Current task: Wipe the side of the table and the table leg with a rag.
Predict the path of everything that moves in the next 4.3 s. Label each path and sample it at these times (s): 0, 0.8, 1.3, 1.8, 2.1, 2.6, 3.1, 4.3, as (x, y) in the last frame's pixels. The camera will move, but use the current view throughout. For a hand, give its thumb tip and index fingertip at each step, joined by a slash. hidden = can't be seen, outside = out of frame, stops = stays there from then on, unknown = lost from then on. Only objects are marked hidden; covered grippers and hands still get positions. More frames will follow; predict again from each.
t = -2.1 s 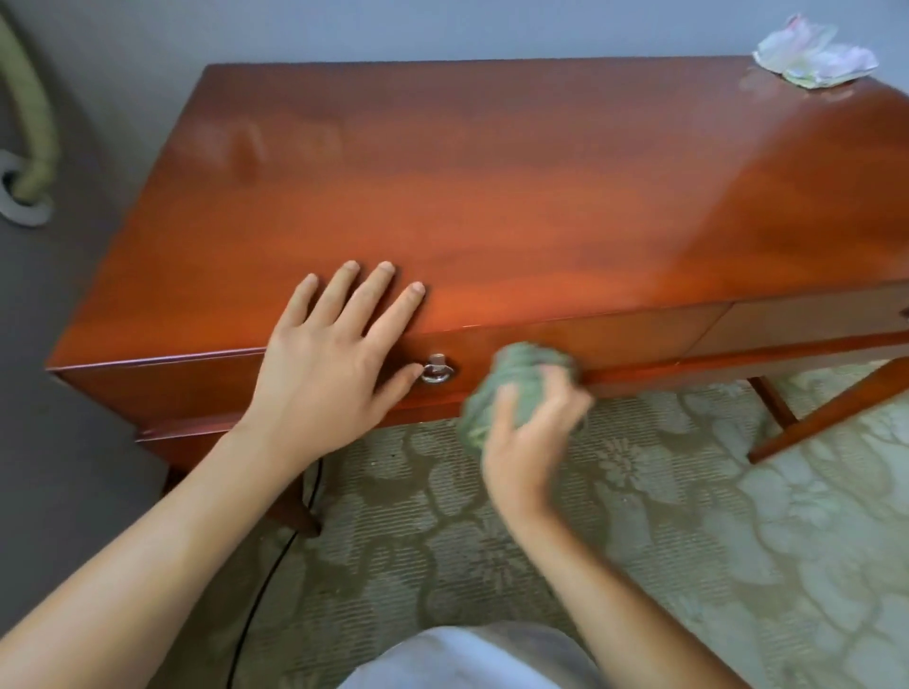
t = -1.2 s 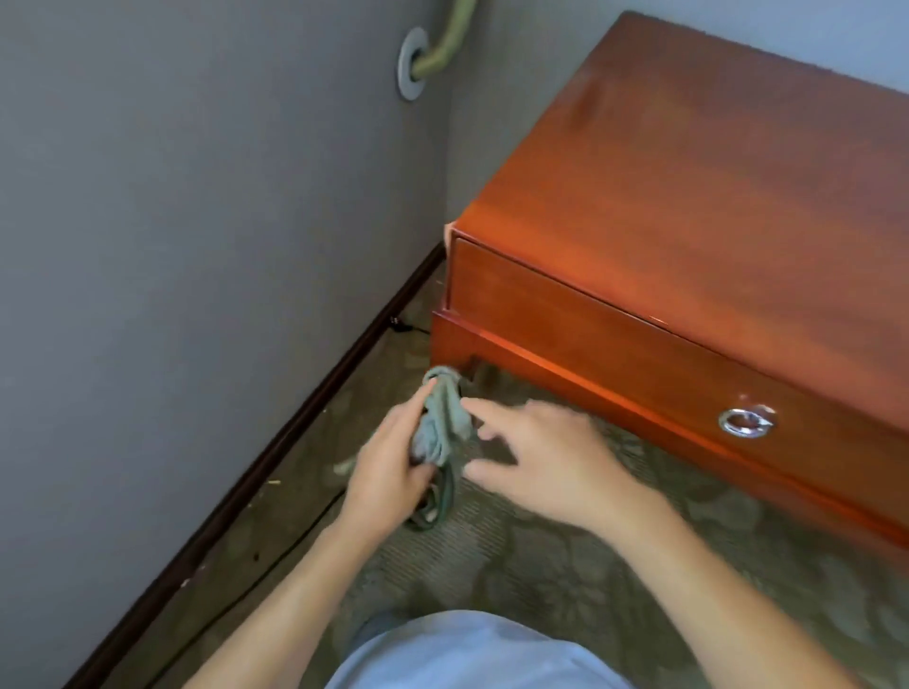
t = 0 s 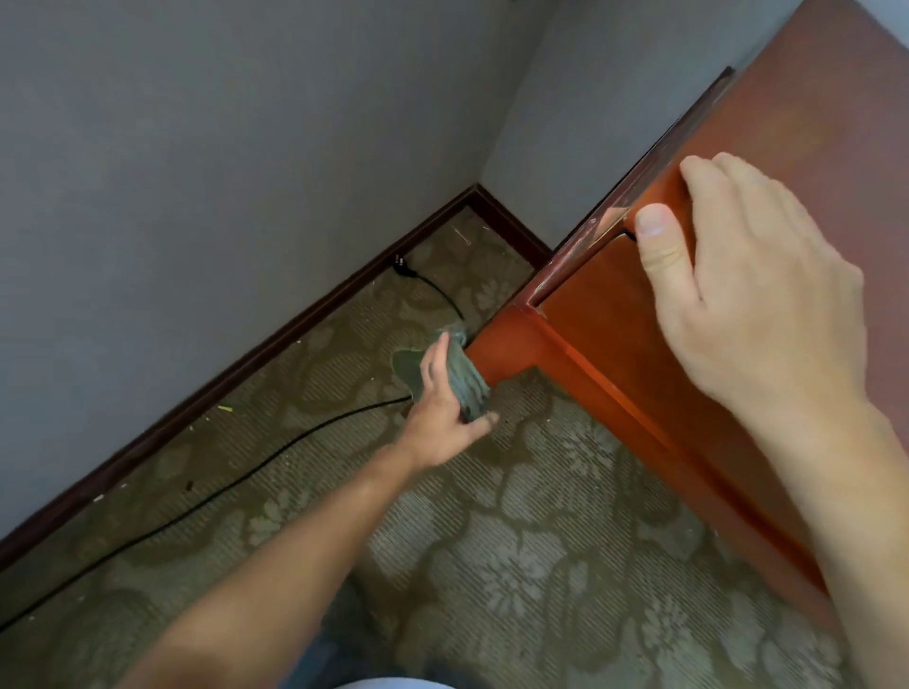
green rag: (452, 375) (457, 381) (451, 381) (417, 403) (412, 406) (457, 367) (551, 302) (547, 248)
left hand: (496, 416)/(444, 328) (482, 409)/(445, 347) (477, 407)/(446, 351) (434, 396)/(433, 391) (441, 418)/(421, 399) (521, 409)/(479, 360) (521, 342)/(548, 252) (524, 259)/(594, 202)
right hand: (663, 205)/(701, 163) (560, 286)/(547, 248) (489, 336)/(509, 317) (457, 348)/(503, 325) (455, 353)/(506, 329) (517, 357)/(508, 347) (662, 127)/(657, 119) (713, 68)/(785, 57)

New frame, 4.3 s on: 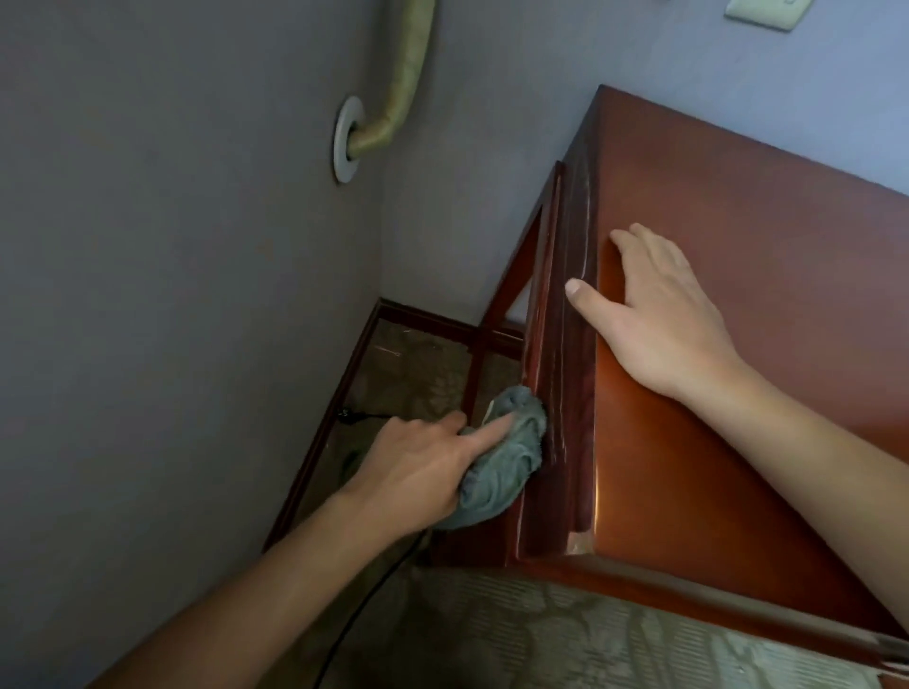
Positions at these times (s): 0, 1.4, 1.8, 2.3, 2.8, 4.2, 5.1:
green rag: (500, 457) (528, 227) (516, 337) (523, 528) (556, 488) (501, 474) (510, 432)
left hand: (482, 471)/(521, 400) (520, 222)/(541, 189) (515, 341)/(534, 292) (540, 565)/(544, 460) (542, 468)/(544, 484) (546, 397)/(549, 353) (565, 354)/(555, 312)
right hand: (572, 275)/(620, 224) (594, 227)/(593, 181) (593, 226)/(596, 181) (594, 228)/(596, 186) (593, 227)/(597, 186) (608, 287)/(609, 235) (610, 290)/(606, 234)

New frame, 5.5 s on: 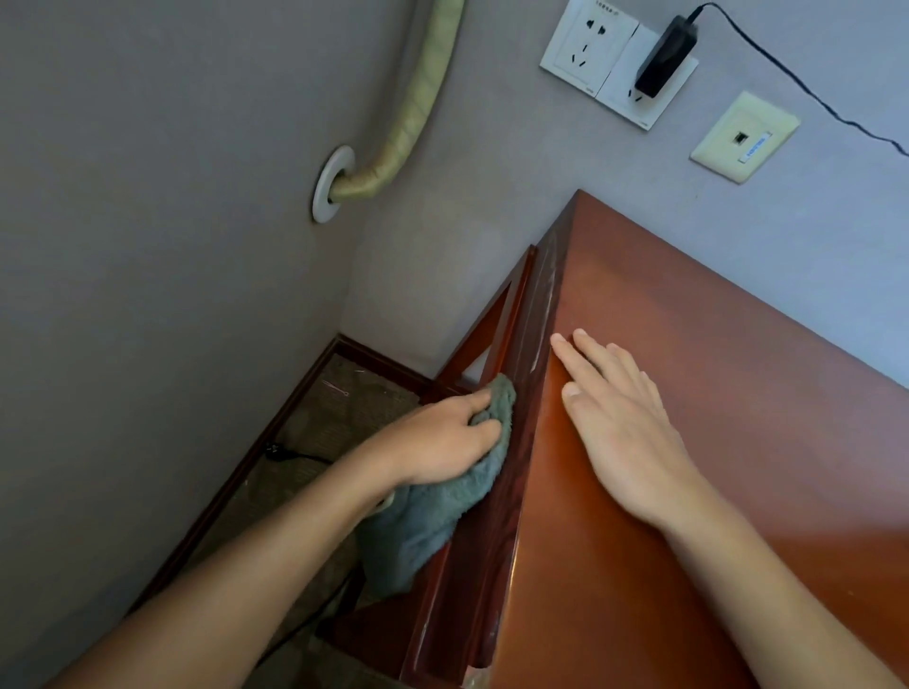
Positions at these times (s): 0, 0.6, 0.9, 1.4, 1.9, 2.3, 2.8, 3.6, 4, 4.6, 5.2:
green rag: (440, 494) (477, 472) (474, 464) (491, 441) (470, 431) (516, 406) (537, 361) (476, 389) (483, 372) (484, 356) (501, 331)
left hand: (504, 423)/(508, 378) (524, 421)/(543, 355) (521, 396)/(546, 339) (533, 383)/(560, 331) (540, 313)/(534, 342) (534, 347)/(532, 367) (565, 334)/(551, 326) (543, 308)/(533, 299) (545, 301)/(534, 292) (539, 297)/(543, 276) (540, 302)/(548, 272)
right hand: (572, 372)/(554, 329) (563, 322)/(569, 280) (566, 320)/(568, 279) (567, 323)/(567, 282) (563, 318)/(566, 280) (564, 318)/(566, 279) (577, 282)/(595, 247) (585, 282)/(599, 256) (584, 282)/(598, 254) (582, 284)/(597, 255) (605, 229)/(598, 251)

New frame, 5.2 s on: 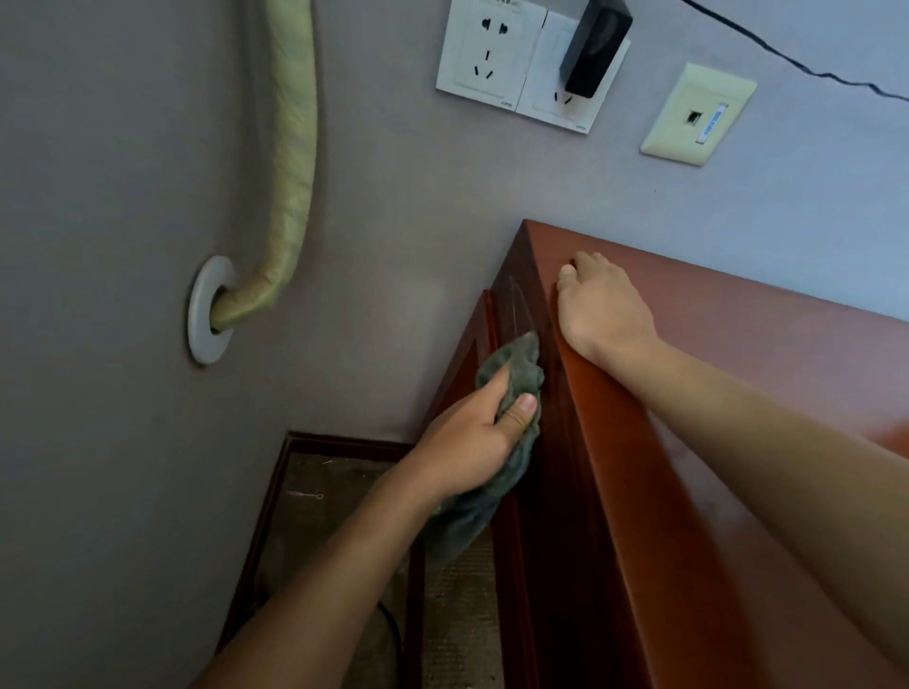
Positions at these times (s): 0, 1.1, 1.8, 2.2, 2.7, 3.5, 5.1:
green rag: (497, 440) (496, 405) (495, 320) (479, 398) (479, 334) (506, 620) outside
left hand: (536, 393)/(528, 342) (531, 336)/(514, 318) (533, 242)/(509, 246) (525, 399)/(525, 387) (505, 275)/(490, 284) (546, 641)/(550, 585) outside
right hand: (577, 267)/(571, 290) (569, 272)/(575, 268) (571, 267)/(578, 256) (570, 271)/(571, 269) (570, 271)/(568, 277) (571, 306)/(568, 316) outside

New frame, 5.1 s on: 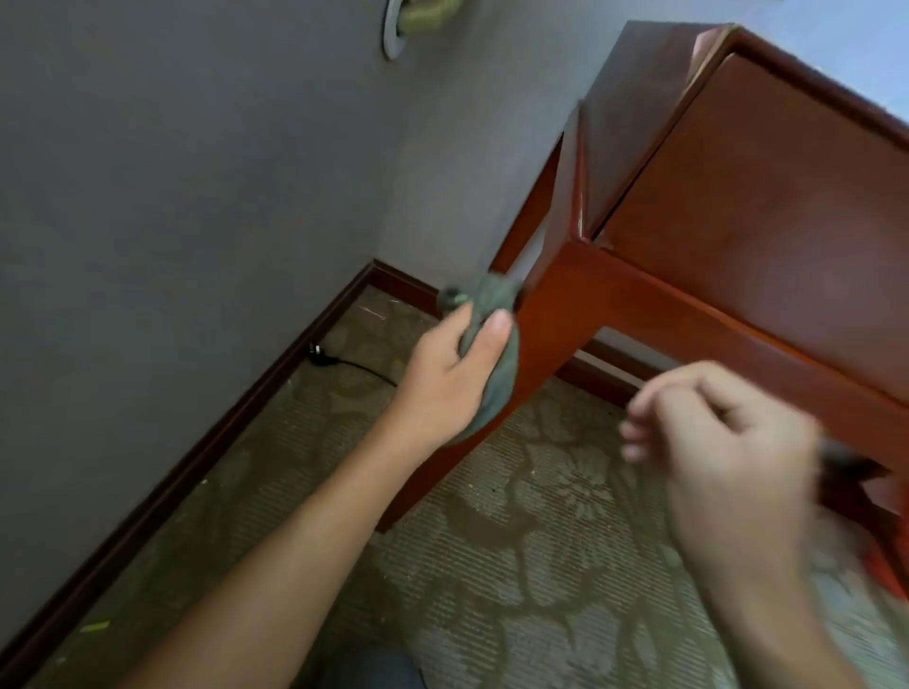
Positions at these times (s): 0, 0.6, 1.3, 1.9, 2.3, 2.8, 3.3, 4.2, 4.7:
green rag: (486, 358) (424, 459) (394, 481) (383, 497) (388, 516) (481, 503) (534, 367) (448, 504) (429, 407)
left hand: (498, 316)/(515, 330) (438, 443)/(432, 415) (419, 500)/(401, 454) (429, 522)/(396, 467) (402, 521)/(394, 487) (506, 529)/(516, 453) (494, 368)/(529, 286) (410, 478)/(428, 421) (389, 468)/(408, 435)
right hand: (642, 398)/(624, 400) (519, 412)/(528, 376) (510, 414)/(509, 373) (519, 410)/(508, 367) (473, 449)/(494, 406) (485, 492)/(476, 478) (522, 387)/(499, 374) (453, 453)/(450, 440) (441, 408)/(435, 399)

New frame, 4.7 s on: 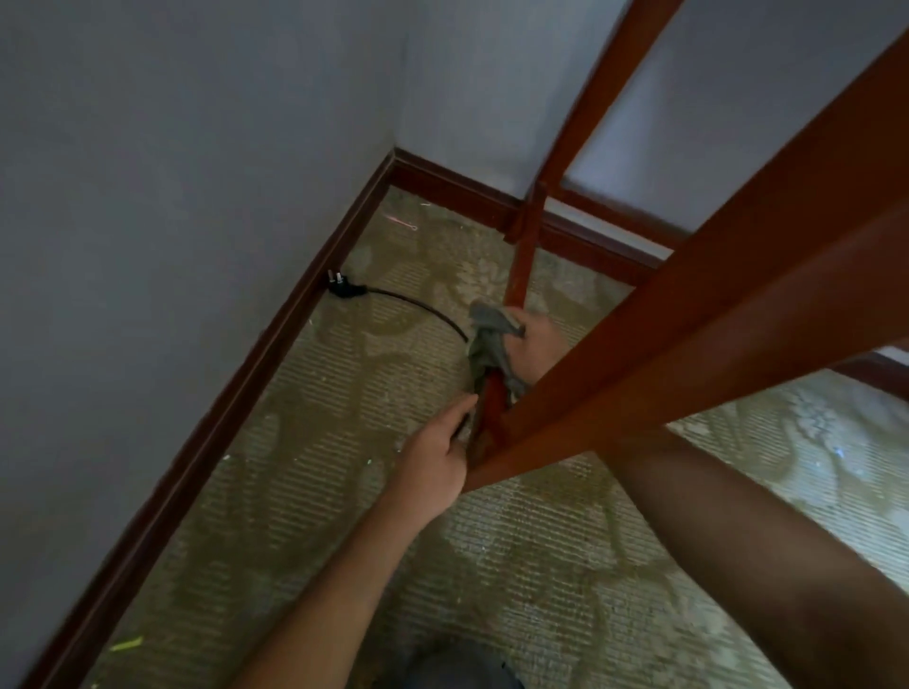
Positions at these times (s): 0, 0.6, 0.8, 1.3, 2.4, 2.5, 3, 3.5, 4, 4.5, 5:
green rag: (491, 347) (501, 332) (500, 291) (496, 271) (506, 333) (508, 300) (529, 211) (510, 263) (527, 188) (505, 303) (543, 483)
left hand: (453, 437)/(473, 391) (497, 393)/(487, 349) (510, 383)/(500, 336) (504, 387)/(489, 367) (508, 376)/(497, 359) (517, 373)/(509, 340) (537, 337)/(522, 288) (536, 339)/(522, 286) (535, 343)/(524, 286) (493, 357)/(499, 338) (543, 385)/(572, 380)
right hand: (507, 347)/(498, 335) (498, 313)/(492, 295) (494, 290)/(503, 263) (495, 276)/(506, 265) (489, 316)/(505, 325) (500, 286)/(513, 292) (518, 197)/(524, 192) (503, 248)/(529, 218) (526, 197)/(556, 184) (485, 323)/(516, 320) (562, 427)/(558, 422)

